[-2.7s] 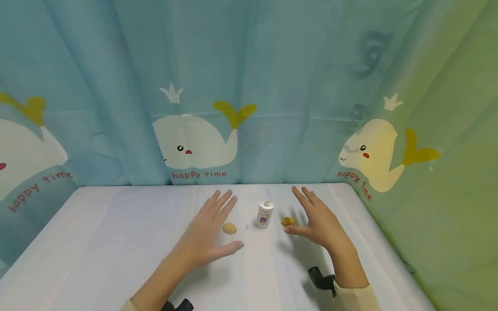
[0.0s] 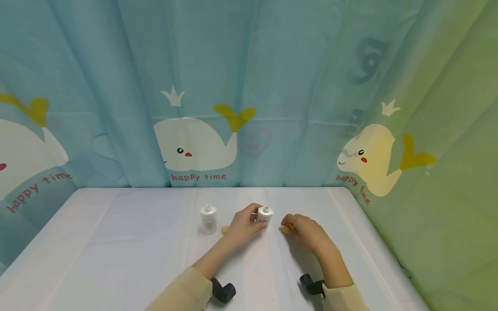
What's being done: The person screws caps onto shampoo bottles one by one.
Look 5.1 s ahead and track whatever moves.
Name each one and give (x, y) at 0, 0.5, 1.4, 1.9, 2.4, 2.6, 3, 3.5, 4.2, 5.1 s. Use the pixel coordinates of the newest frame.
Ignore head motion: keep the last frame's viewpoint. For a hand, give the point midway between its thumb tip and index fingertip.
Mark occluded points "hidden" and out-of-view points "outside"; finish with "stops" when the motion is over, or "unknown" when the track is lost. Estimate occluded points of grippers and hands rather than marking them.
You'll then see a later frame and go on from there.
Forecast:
small white shampoo bottle: (264, 219) (263, 220) (255, 225) stops
gold screw cap: (287, 229) (286, 221) (268, 213) (262, 214) (262, 213) (263, 215) (263, 216) (262, 213) (265, 219) (262, 215)
left hand: (266, 217) (265, 218) (257, 225) (258, 227) (257, 224) (258, 226) (258, 225) (256, 223) (260, 228) (257, 225)
right hand: (286, 231) (283, 222) (270, 214) (267, 220) (266, 219) (267, 221) (266, 222) (266, 218) (267, 226) (266, 221)

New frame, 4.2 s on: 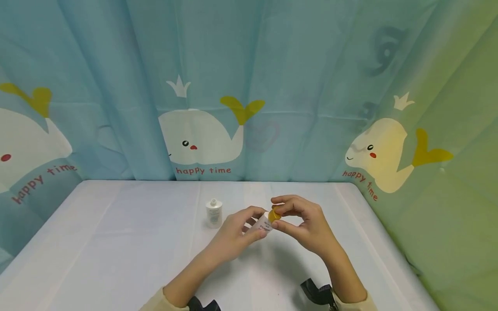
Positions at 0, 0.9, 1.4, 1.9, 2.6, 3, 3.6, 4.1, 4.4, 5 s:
gold screw cap: (274, 215) (271, 211) (273, 212) (282, 222) (273, 212) (276, 220) (277, 223) (276, 220) (273, 217) (265, 205)
left hand: (268, 224) (265, 221) (267, 223) (273, 232) (266, 222) (268, 229) (270, 233) (268, 230) (266, 229) (263, 215)
right hand: (275, 222) (274, 217) (272, 217) (270, 224) (275, 217) (276, 224) (273, 228) (269, 221) (268, 218) (271, 212)

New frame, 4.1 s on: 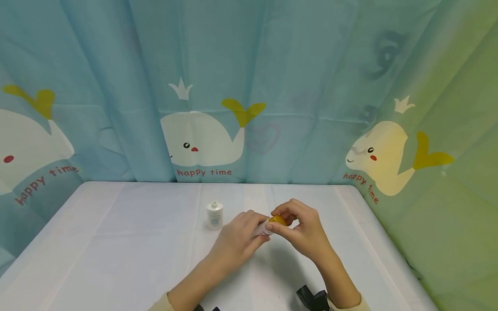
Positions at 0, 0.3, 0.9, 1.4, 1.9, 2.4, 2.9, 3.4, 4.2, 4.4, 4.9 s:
small white shampoo bottle: (263, 229) (264, 228) (263, 219) (273, 217) (279, 215) (278, 216) (277, 217) (272, 217) stops
gold screw cap: (277, 222) (274, 219) (266, 207) (273, 205) stops
left hand: (269, 232) (267, 231) (264, 217) (272, 210) (277, 208) (275, 209) (270, 207) (253, 213) (204, 193) (205, 194) (210, 202)
right hand: (270, 223) (269, 220) (272, 214) (278, 214) (283, 211) (283, 212) (286, 208) (293, 199) (252, 197) (245, 202) (235, 213)

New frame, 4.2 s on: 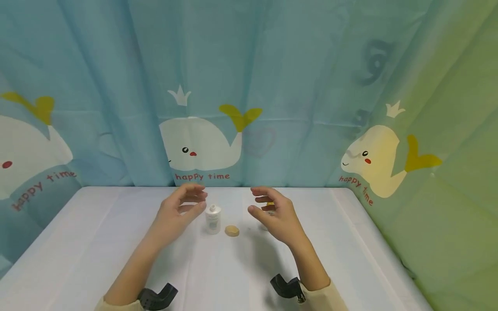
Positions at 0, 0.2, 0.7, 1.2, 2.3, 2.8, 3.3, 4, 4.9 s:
small white shampoo bottle: (213, 219) (213, 219) (213, 219) (213, 219) (214, 219) (213, 219) (216, 215) (225, 217) (228, 223)
gold screw cap: (232, 231) (232, 231) (232, 231) (232, 231) (231, 233) (230, 246) (229, 238) (244, 210) (239, 211)
left hand: (203, 196) (203, 197) (208, 205) (213, 211) (212, 216) (213, 217) (216, 213) (227, 217) (232, 222)
right hand: (250, 200) (243, 204) (233, 216) (230, 220) (227, 239) (227, 251) (228, 240) (244, 211) (239, 214)

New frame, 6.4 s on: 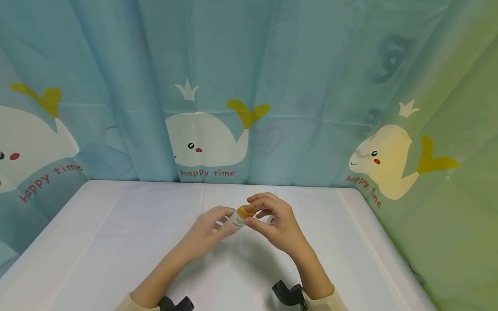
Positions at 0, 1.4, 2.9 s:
small white shampoo bottle: (235, 222) (231, 238) (228, 215)
gold screw cap: (245, 212) (248, 221) (233, 204)
left hand: (238, 221) (241, 229) (230, 214)
right hand: (246, 218) (247, 221) (238, 210)

